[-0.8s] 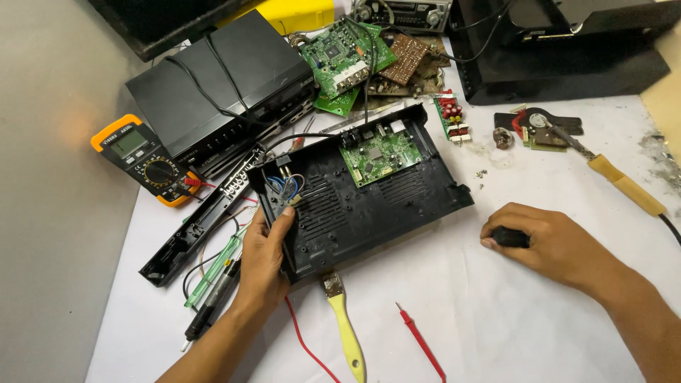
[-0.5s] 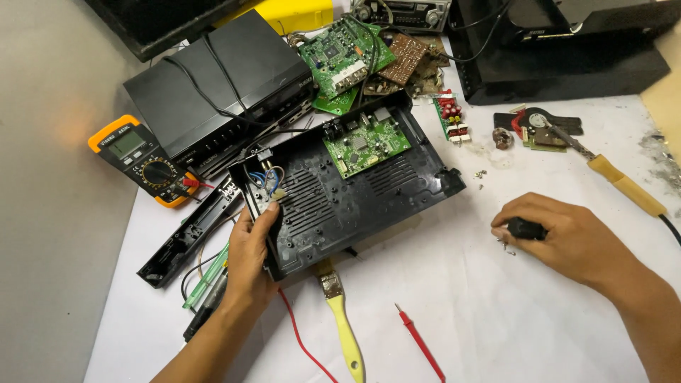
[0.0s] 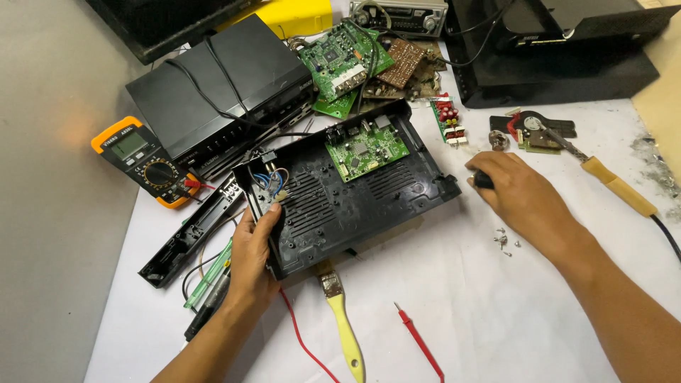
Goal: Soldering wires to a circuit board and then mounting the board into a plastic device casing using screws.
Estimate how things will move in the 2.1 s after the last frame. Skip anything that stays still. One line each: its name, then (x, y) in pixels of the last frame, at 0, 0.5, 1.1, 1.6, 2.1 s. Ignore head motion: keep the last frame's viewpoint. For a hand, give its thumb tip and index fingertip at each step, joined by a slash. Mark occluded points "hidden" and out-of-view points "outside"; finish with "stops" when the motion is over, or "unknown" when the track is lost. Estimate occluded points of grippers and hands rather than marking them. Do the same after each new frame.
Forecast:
black plastic casing with circuit board: (346, 191) (350, 195) (354, 205) stops
black-handled screwdriver: (483, 180) (512, 218) (472, 149) stops
left hand: (276, 205)/(278, 204) (281, 207)/(284, 199) (287, 211)/(291, 200) stops
right hand: (476, 187)/(471, 165) (497, 228)/(494, 221) (477, 158)/(467, 151) (469, 162)/(471, 136) (473, 162)/(468, 132)

